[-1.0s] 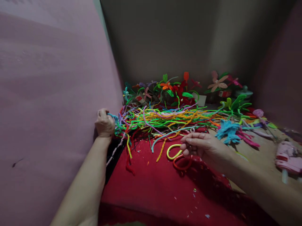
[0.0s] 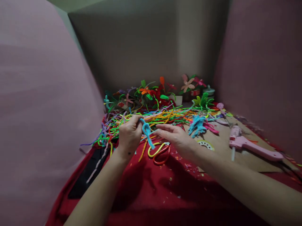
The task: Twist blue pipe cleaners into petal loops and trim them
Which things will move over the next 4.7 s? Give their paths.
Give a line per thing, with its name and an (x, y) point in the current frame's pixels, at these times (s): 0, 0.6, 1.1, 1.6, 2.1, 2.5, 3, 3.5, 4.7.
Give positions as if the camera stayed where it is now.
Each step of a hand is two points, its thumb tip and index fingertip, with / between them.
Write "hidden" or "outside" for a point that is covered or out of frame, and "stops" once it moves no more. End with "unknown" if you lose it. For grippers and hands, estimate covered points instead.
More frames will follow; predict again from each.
blue pipe cleaner: (147, 131) (174, 130) (173, 132) (173, 133) (173, 138) (176, 139) (170, 140) (173, 133) (174, 132)
left hand: (140, 122)/(144, 119) (171, 130)/(170, 138) (174, 134)/(172, 136) (173, 136)/(172, 133) (172, 136)/(169, 130) (174, 138)/(175, 133) (170, 130)/(170, 135) (175, 136)/(173, 137) (177, 137)/(172, 134)
right hand: (156, 133)/(153, 130) (174, 128)/(174, 128) (174, 132)/(172, 133) (175, 133)/(173, 134) (173, 134)/(171, 135) (174, 134)/(173, 134) (170, 142)/(171, 141) (172, 137)/(175, 134) (174, 138)/(177, 134)

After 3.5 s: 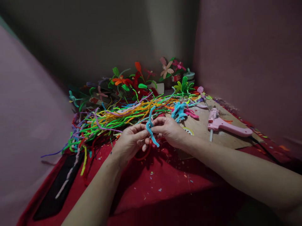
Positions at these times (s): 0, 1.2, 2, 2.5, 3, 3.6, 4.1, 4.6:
blue pipe cleaner: (149, 127) (150, 125) (147, 129) (148, 122) (149, 123) (149, 125) (145, 142) (146, 142)
left hand: (151, 130)/(150, 130) (153, 131)/(148, 128) (142, 132)/(143, 130) (143, 129)/(143, 132) (139, 132)/(140, 137) (136, 143)/(134, 148) (147, 131)/(146, 131) (148, 132)/(146, 132)
right hand: (147, 131)/(152, 128) (149, 132)/(154, 127) (153, 135)/(151, 130) (153, 125)/(155, 125) (154, 119)/(158, 120) (156, 116)/(159, 118) (148, 129)/(149, 129) (147, 130)/(150, 130)

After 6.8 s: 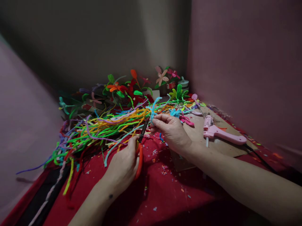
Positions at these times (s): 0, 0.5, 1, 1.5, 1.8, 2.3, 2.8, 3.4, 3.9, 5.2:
blue pipe cleaner: (153, 111) (153, 113) (153, 114) (153, 114) (153, 114) (151, 124) (144, 126) (146, 130) (146, 134) (154, 121)
red and yellow scissors: (140, 144) (142, 144) (142, 143) (143, 143) (143, 144) (143, 140) (126, 138) (131, 140) (129, 141) (140, 144)
left hand: (138, 153)/(140, 138) (138, 152)/(139, 139) (137, 149)/(137, 138) (136, 151)/(137, 138) (138, 153)/(139, 140) (137, 150)/(137, 137) (145, 139)/(136, 132) (146, 144)/(138, 131) (145, 145)/(137, 132) (133, 151)/(138, 137)
right hand: (151, 120)/(152, 122) (151, 122)/(150, 124) (151, 124)/(150, 126) (152, 125)/(148, 126) (151, 126)/(149, 126) (150, 131)/(150, 130) (146, 139)/(143, 140) (141, 141)/(142, 140) (142, 143)/(145, 145) (153, 125)/(154, 124)

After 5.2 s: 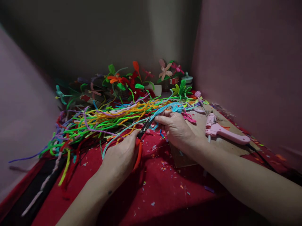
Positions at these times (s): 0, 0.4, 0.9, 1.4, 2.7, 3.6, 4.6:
blue pipe cleaner: (156, 115) (155, 115) (155, 116) (153, 117) (152, 130) (159, 117) (159, 116)
red and yellow scissors: (140, 139) (140, 140) (140, 140) (139, 139) (132, 137) (132, 137) (136, 140)
left hand: (132, 146)/(138, 132) (131, 148)/(137, 132) (130, 149)/(137, 133) (137, 147)/(140, 133) (142, 140)/(132, 125) (127, 144)/(133, 131) (130, 146)/(136, 134)
right hand: (154, 119)/(156, 118) (153, 121)/(155, 120) (153, 122)/(155, 119) (153, 121)/(156, 120) (145, 135)/(145, 134) (150, 120)/(152, 118) (151, 119)/(154, 116)

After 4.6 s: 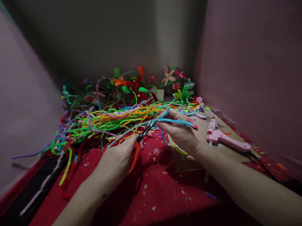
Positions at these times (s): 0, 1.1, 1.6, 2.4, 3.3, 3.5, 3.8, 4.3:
blue pipe cleaner: (163, 119) (163, 121) (163, 121) (151, 135) (150, 132) (150, 132) (150, 133) (162, 117)
red and yellow scissors: (139, 142) (140, 143) (142, 143) (127, 138) (127, 139) (127, 139) (126, 139) (139, 142)
left hand: (132, 148)/(139, 136) (132, 151)/(139, 136) (135, 153)/(140, 140) (144, 140)/(141, 130) (144, 143)/(141, 133) (146, 144)/(140, 132) (144, 141)/(138, 130) (139, 152)/(145, 137)
right hand: (155, 122)/(158, 120) (155, 123)/(162, 122) (155, 123)/(162, 122) (147, 141)/(147, 136) (147, 135)/(147, 138) (147, 136)/(147, 138) (146, 140)/(145, 141) (155, 120)/(157, 122)

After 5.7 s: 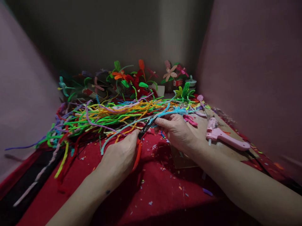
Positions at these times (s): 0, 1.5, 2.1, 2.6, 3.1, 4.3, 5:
blue pipe cleaner: (159, 115) (160, 115) (161, 115) (161, 116) (161, 115) (144, 126) (140, 133)
red and yellow scissors: (140, 139) (140, 137) (142, 138) (142, 137) (136, 134) (136, 162) (136, 162)
left hand: (131, 147)/(139, 131) (138, 145)/(143, 130) (137, 144)/(142, 130) (137, 146)/(141, 130) (134, 140)/(136, 132) (145, 137)/(144, 141) (141, 135)/(138, 135)
right hand: (154, 120)/(154, 120) (156, 117)/(157, 118) (156, 118)/(156, 118) (155, 118)/(156, 119) (156, 118)/(158, 119) (145, 135)/(144, 139) (143, 142)/(146, 142)

